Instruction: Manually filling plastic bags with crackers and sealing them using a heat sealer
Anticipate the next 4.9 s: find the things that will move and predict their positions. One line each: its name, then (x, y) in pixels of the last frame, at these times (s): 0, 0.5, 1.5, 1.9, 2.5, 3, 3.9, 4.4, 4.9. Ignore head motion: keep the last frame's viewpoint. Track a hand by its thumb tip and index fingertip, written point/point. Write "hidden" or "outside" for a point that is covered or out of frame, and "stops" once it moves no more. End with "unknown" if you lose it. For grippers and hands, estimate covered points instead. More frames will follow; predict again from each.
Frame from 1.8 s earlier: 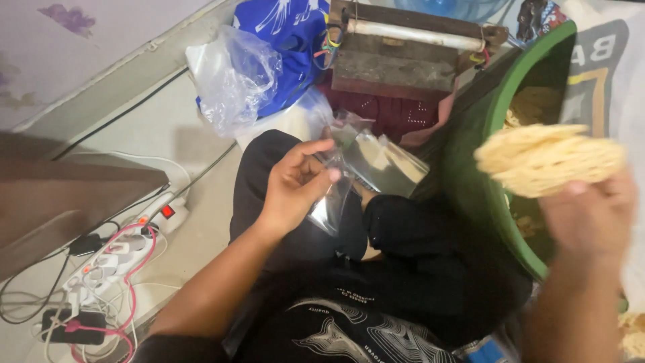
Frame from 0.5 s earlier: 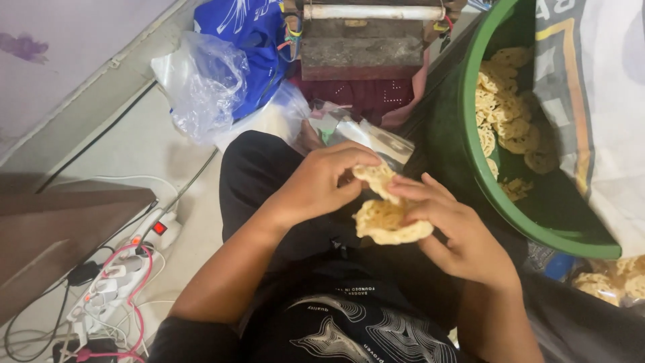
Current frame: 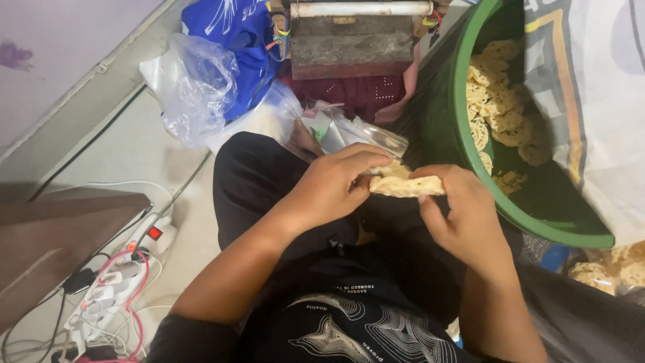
clear plastic bag: (375, 197) (386, 180) (342, 155) (338, 150) (349, 153) (364, 211) (328, 141) (325, 143) (350, 132)
pair of round lattice crackers: (403, 182) (393, 173) (370, 40) (338, 131) (353, 180) (363, 215) (327, 157) (324, 158) (350, 149)
left hand: (366, 177)/(391, 160) (381, 177)/(399, 156) (329, 155)/(333, 135) (335, 147)/(339, 121) (351, 156)/(365, 121) (358, 226)/(366, 210) (319, 157)/(327, 140) (315, 154)/(321, 139) (348, 157)/(347, 135)
right hand: (420, 195)/(414, 175) (405, 187)/(401, 153) (398, 85)/outside (366, 131)/(338, 104) (361, 163)/(352, 151) (391, 179)/(391, 175) (463, 155)/(461, 150) (437, 153)/(434, 140) (490, 113)/(477, 119)

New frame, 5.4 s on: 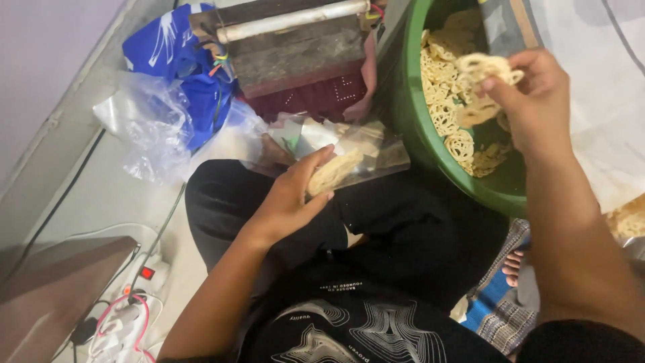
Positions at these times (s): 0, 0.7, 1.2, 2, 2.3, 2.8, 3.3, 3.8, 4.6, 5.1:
clear plastic bag: (353, 163) (360, 189) (377, 219) (345, 230) (344, 234) (339, 193) (345, 182) (353, 144) (310, 88) (309, 91)
pair of round lattice crackers: (334, 172) (348, 194) (364, 229) (338, 244) (338, 248) (333, 209) (339, 187) (353, 144) (311, 107) (310, 110)
broken lattice cracker pieces: (484, 87) (400, 173) (393, 193) (359, 201) (357, 212) (348, 186) (347, 182) (355, 141) (306, 65) (306, 66)
left hand: (330, 194)/(331, 150) (340, 220)/(345, 169) (355, 245)/(365, 194) (340, 189)/(355, 172) (342, 195)/(361, 181) (304, 178)/(325, 165) (303, 169)/(301, 163) (309, 136)/(316, 134) (263, 44)/(266, 47) (264, 49)/(265, 50)
right hand: (486, 84)/(497, 74) (410, 166)/(428, 169) (394, 191)/(382, 170) (365, 199)/(364, 193) (372, 200)/(372, 197) (395, 173)/(392, 165) (395, 169)/(399, 166) (393, 138)/(392, 141) (334, 26)/(338, 32) (337, 31)/(339, 33)

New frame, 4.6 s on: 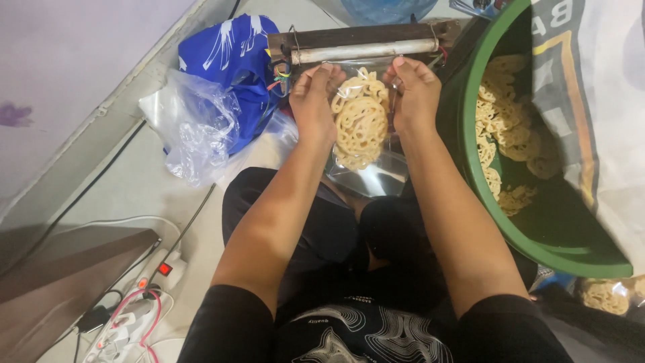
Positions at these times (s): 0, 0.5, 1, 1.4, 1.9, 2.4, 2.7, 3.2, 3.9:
clear plastic bag: (362, 113) (362, 117) (375, 195) (378, 188) (401, 236) hidden hidden hidden hidden
pair of round lattice crackers: (360, 131) (360, 134) (373, 206) (378, 210) (401, 251) hidden hidden hidden hidden
broken lattice cracker pieces: (363, 91) (363, 93) (378, 185) (381, 168) (402, 221) hidden hidden hidden hidden
clear plastic bag: hidden hidden hidden hidden hidden hidden hidden (367, 167) (419, 233)
left hand: (327, 67)/(328, 69) (328, 73)/(329, 73) (369, 162)/(372, 161) (326, 152)/(334, 155) (420, 245)/(420, 207) (424, 257)/(424, 220) (405, 213)/(401, 197) (365, 187)/(356, 164) (445, 268)/(441, 266)
right hand: (396, 59)/(397, 64) (399, 63)/(399, 65) (393, 167)/(386, 158) (415, 227)/(413, 182) (385, 274)/(395, 232) outside (611, 161)/(612, 147) (479, 166)/(496, 132) (455, 178)/(456, 158)

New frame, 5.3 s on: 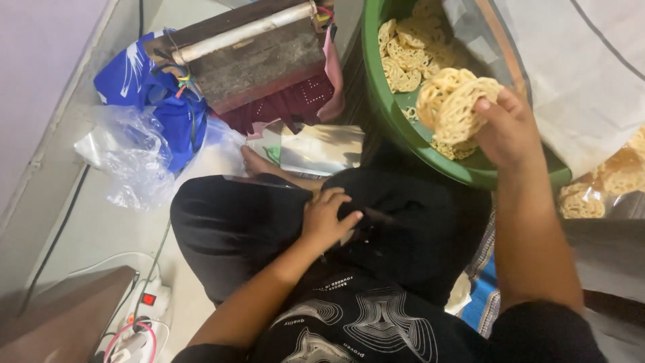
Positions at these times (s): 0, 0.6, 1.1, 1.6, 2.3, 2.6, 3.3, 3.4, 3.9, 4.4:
clear plastic bag: (363, 224) (397, 277) (381, 261) (370, 247) (297, 212) (326, 190) (290, 192) (274, 175) (314, 188) (321, 190)
pair of round lattice crackers: (457, 105) (366, 241) (391, 221) (397, 211) hidden hidden (324, 158) (324, 157) (321, 150) (323, 180)
left hand: (358, 216)/(350, 200) (375, 273)/(360, 228) (371, 277)/(363, 232) (349, 230)/(350, 198) (287, 198)/(296, 189) (288, 187)/(279, 153) (259, 177)/(269, 170) (268, 179)/(282, 180) (297, 181)/(306, 165) (310, 189)/(317, 162)
right hand: (475, 104)/(461, 98) (382, 231)/(376, 231) (414, 220)/(403, 216) (424, 211)/(408, 209) unknown

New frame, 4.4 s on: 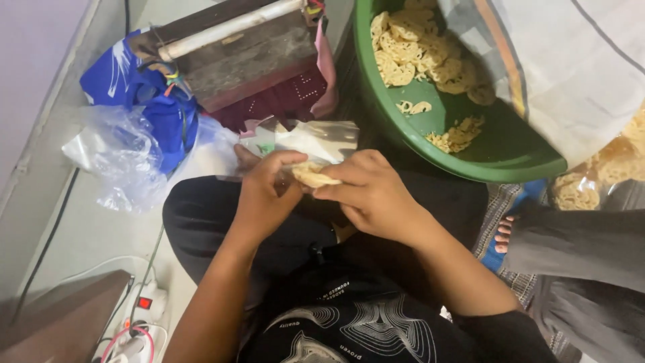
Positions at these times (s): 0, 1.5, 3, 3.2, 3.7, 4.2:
clear plastic bag: (314, 187) (298, 164) (301, 154) (292, 140) stops
pair of round lattice crackers: (315, 176) (300, 174) (304, 167) (296, 154) stops
left hand: (303, 186)/(310, 158) (298, 178)/(294, 163) (296, 164)/(296, 155) (289, 152)/(287, 147) stops
right hand: (334, 194)/(317, 195) (411, 37)/(406, 34) (429, 124)/(428, 121) (420, 151)/(416, 143) (391, 107)/(386, 93) (378, 106)/(369, 97)

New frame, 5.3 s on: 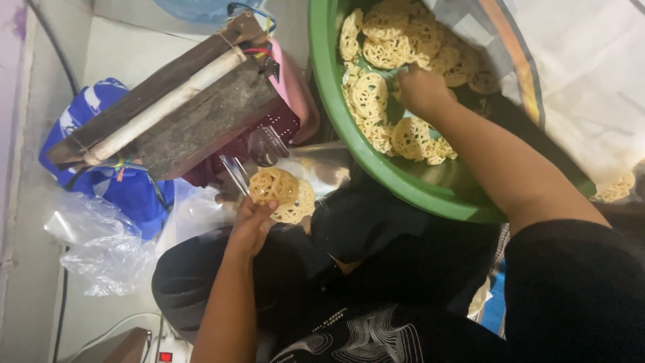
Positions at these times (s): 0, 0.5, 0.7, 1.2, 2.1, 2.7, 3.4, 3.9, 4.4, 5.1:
clear plastic bag: (272, 182) (275, 182) (276, 184) (307, 221) (315, 320) (312, 331) (296, 313) (288, 313) (249, 245) (216, 160)
pair of round lattice crackers: (281, 195) (283, 194) (284, 197) (301, 235) (319, 309) (314, 341) (300, 331) (283, 321) (250, 246) (228, 177)
broken lattice cracker pieces: hidden hidden (413, 104) (360, 202) (309, 323) (311, 316) (302, 321) (285, 316) (248, 243) (208, 149)
left hand: (276, 202)/(270, 184) (275, 201)/(267, 189) (279, 205)/(273, 186) (312, 254)/(288, 206) (326, 340)/(311, 276) (310, 317)/(316, 279) (262, 341)/(261, 324) (229, 327)/(215, 336) (198, 247)/(198, 252) (144, 140)/(150, 143)
right hand: (396, 104)/(401, 88) (401, 125)/(392, 125) (400, 104)/(389, 96) (374, 204)/(344, 197) (324, 313)/(314, 316) (321, 322)/(318, 321) (356, 275)/(354, 266) (353, 267)/(356, 274) (281, 218)/(284, 213) (210, 91)/(219, 96)

